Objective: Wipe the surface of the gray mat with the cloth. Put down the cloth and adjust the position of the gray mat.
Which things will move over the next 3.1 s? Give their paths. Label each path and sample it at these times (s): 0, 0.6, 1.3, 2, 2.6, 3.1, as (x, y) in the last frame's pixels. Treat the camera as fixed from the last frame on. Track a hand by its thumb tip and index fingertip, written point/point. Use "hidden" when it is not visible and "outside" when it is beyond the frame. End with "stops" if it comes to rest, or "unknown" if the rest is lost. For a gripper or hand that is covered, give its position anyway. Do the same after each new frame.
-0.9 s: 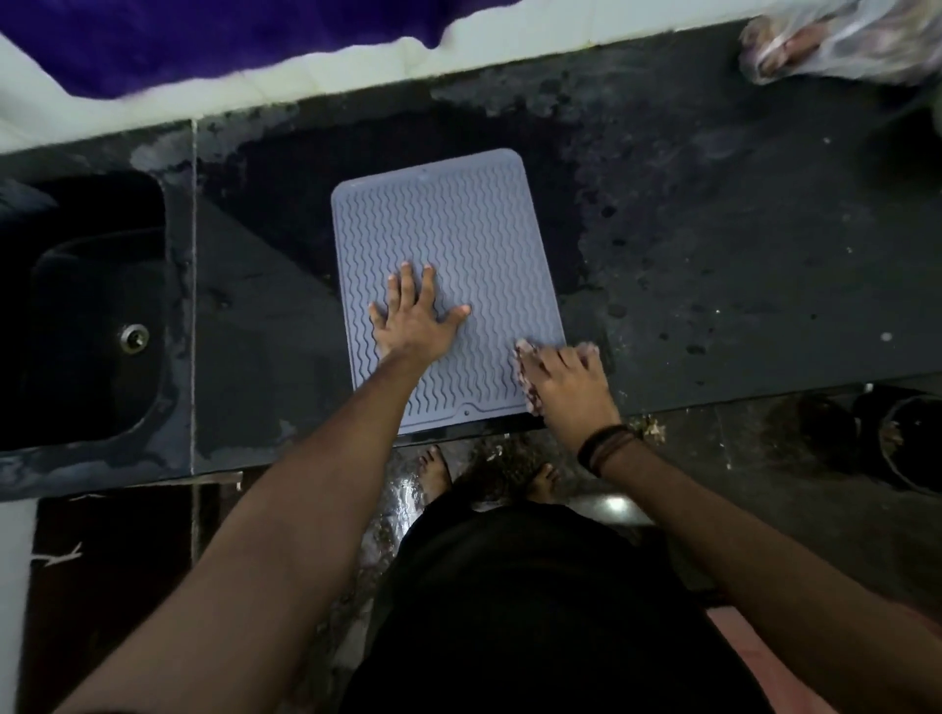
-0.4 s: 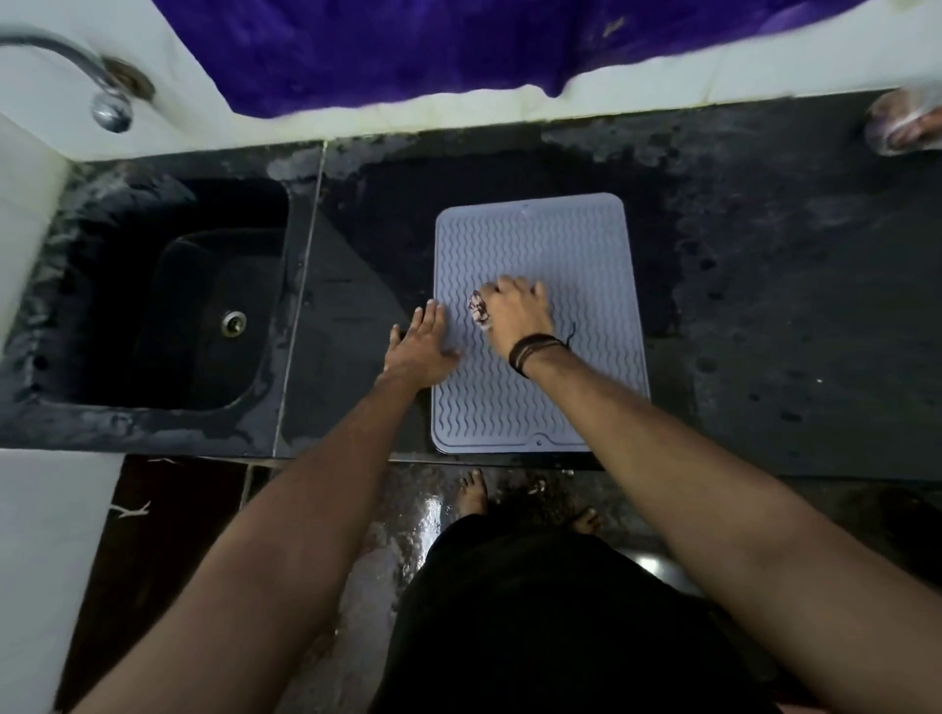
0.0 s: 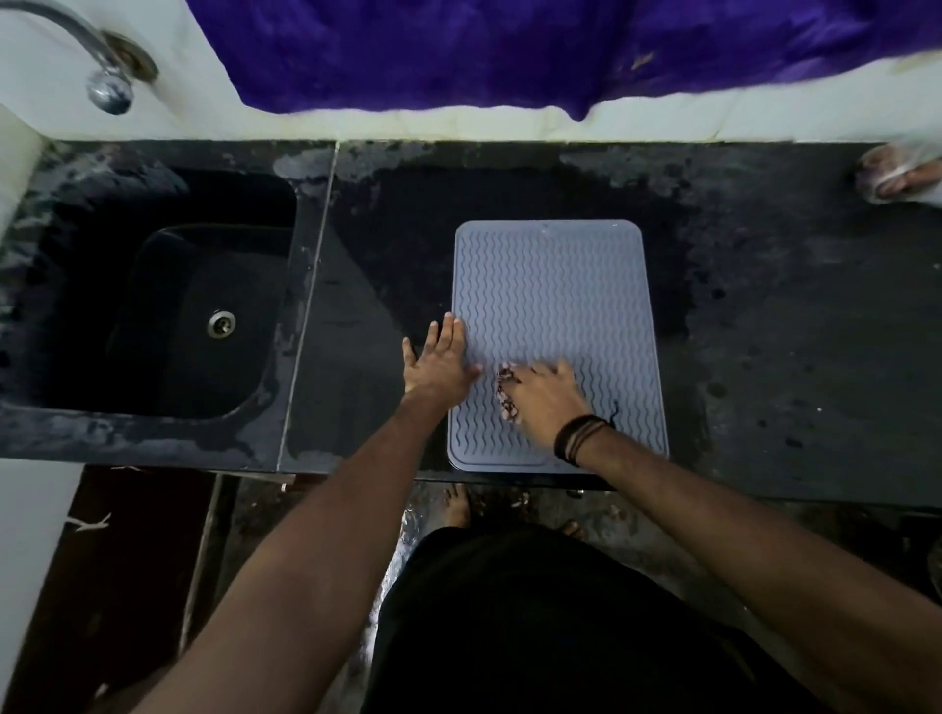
gray ridged silicone mat: (553, 340) (553, 340) (553, 340) (544, 356) (449, 314) (402, 347)
pink checkered cloth: (521, 390) (479, 287) (401, 175) stops
left hand: (478, 362)/(455, 317) (450, 326)/(428, 288) (380, 262)/(357, 230) (471, 333)/(463, 344) (332, 286)/(337, 291) (305, 329)/(293, 332)
right hand: (517, 414)/(509, 381) (482, 283)/(475, 262) (406, 229)/(391, 176) (611, 332)/(635, 336) (547, 265)/(533, 251) (480, 336)/(504, 325)

